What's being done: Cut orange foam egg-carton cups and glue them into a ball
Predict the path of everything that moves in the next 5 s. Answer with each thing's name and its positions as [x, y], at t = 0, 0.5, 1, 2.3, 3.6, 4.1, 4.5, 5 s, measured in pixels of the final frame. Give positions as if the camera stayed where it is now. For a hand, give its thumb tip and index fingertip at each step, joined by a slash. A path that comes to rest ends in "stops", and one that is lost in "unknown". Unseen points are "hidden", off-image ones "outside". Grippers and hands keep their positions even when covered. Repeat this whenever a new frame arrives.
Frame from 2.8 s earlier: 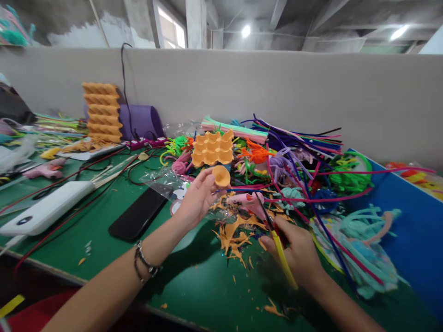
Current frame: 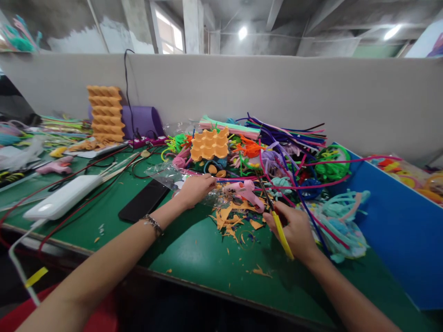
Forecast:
yellow-handled scissors: [276, 219] [274, 219] [268, 211] [250, 183] [272, 209] hidden hidden hidden
pink hot glue gun: [246, 192] [241, 203] [234, 216] [234, 216] [234, 216] [235, 215] [236, 214] [252, 185]
left hand: [213, 186]/[213, 188] [212, 176]/[212, 168] [217, 171]/[219, 166] [207, 142]/[206, 133] unknown
right hand: [262, 211]/[276, 224] [260, 211]/[276, 222] [256, 208]/[262, 207] [237, 178]/[241, 185] [270, 201]/[273, 204] [254, 215]/[248, 219] [254, 214]/[250, 217] [259, 200]/[250, 197]

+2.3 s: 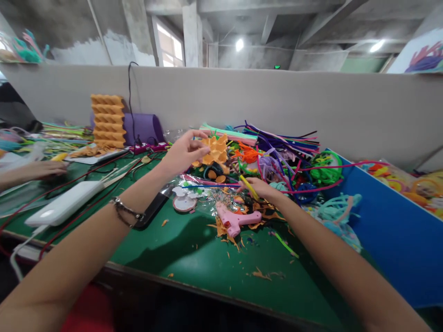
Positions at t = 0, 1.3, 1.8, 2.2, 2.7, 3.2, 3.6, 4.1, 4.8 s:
yellow-handled scissors: [248, 187] [270, 212] hidden hidden hidden hidden hidden hidden hidden
pink hot glue gun: [233, 219] [233, 219] [234, 218] [236, 217] [250, 189] [258, 184] [256, 183] [251, 188] [249, 191]
long orange foam offcut: hidden hidden hidden hidden [233, 229] [246, 255] [247, 262] [246, 255] [246, 255]
right hand: [236, 182]/[240, 190] [268, 205]/[271, 207] [253, 218]/[247, 222] [253, 218]/[249, 220] [258, 203]/[249, 201] [263, 198]/[252, 196] [261, 199]/[252, 199] [258, 205]/[251, 205] [257, 207]/[250, 207]

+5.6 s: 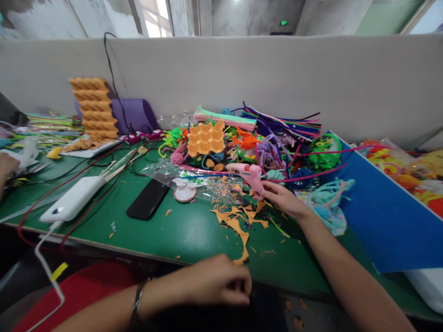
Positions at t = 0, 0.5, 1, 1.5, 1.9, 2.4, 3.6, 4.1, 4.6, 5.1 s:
pink hot glue gun: [251, 176] [261, 166] [264, 162] [263, 159] [262, 159] [260, 161] [246, 155] [246, 154] [247, 155] [243, 156]
long orange foam offcut: [243, 237] [243, 237] [270, 249] [289, 263] [293, 269] [310, 280] hidden hidden hidden hidden
left hand: [241, 298]/[244, 293] [224, 225]/[224, 200] [254, 251]/[254, 214] [280, 261]/[276, 220] [290, 261]/[287, 230] [313, 272]/[301, 243] [351, 313]/[349, 309] outside [302, 270]/[291, 250] [354, 300]/[362, 296]
right hand: [257, 193]/[252, 190] [260, 182]/[260, 180] [262, 181]/[263, 179] [261, 177]/[267, 178] [261, 177]/[264, 178] [258, 179]/[263, 180] [249, 171]/[255, 175] [250, 169]/[259, 175] [252, 172]/[260, 178] [248, 173]/[255, 177]

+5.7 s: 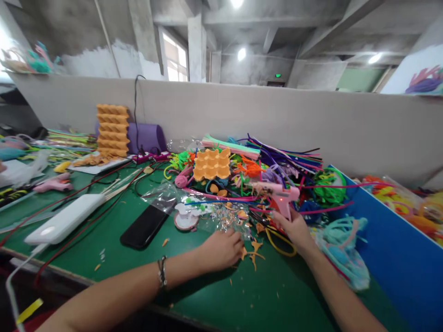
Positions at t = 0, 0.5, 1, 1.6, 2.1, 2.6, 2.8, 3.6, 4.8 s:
orange foam cup: [214, 188] [214, 188] hidden hidden [222, 185] [228, 178] [231, 172] [226, 172] [235, 169]
pink hot glue gun: [280, 196] [274, 199] [275, 198] [276, 197] [277, 196] [283, 196] [297, 187] [280, 163] [294, 160]
bunch of small orange foam scraps: [251, 252] [272, 267] [257, 257] stops
left hand: [242, 249]/[238, 244] [263, 275]/[269, 271] [218, 198]/[219, 190] [218, 190]/[215, 186] [217, 183]/[215, 186] [232, 187]/[222, 183] [233, 181]/[224, 179] [229, 180]/[229, 165] [235, 178]/[241, 165]
right hand: [270, 208]/[275, 213] [269, 214]/[273, 213] [269, 210]/[273, 217] [269, 210]/[274, 217] [270, 210]/[275, 217] [281, 210]/[277, 213] [292, 202]/[291, 208] [280, 172]/[285, 174] [288, 173]/[307, 177]

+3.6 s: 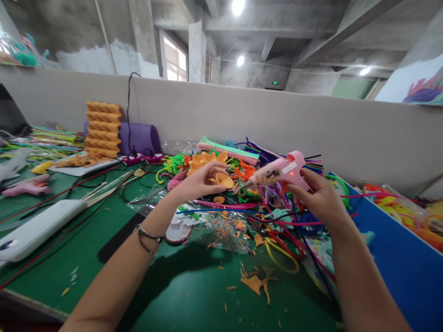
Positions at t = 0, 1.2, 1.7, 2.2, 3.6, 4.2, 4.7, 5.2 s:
orange foam cup: [224, 181] [235, 179] [236, 180] [238, 184] [241, 186] stops
pink hot glue gun: [284, 172] [301, 169] stops
left hand: [227, 189]/[227, 172] [235, 189]/[241, 173] [236, 189]/[242, 173] [238, 192]/[243, 177] [239, 197]/[243, 168] [235, 198]/[243, 173] stops
right hand: [284, 183]/[289, 184] [295, 185]/[317, 189] [298, 183]/[319, 189] [298, 183]/[319, 188] [298, 184]/[321, 191] [302, 182]/[321, 189] [299, 182]/[318, 187] [299, 182]/[317, 187]

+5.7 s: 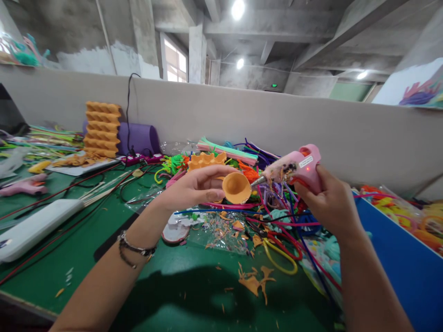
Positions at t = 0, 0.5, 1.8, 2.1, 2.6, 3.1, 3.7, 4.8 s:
orange foam cup: [236, 188] [237, 191] [239, 193] [239, 193] [239, 194] [239, 194] [241, 197] [242, 197]
left hand: [227, 197]/[240, 175] [227, 200]/[240, 176] [228, 201]/[241, 181] [229, 201]/[241, 180] [230, 202]/[242, 183] stops

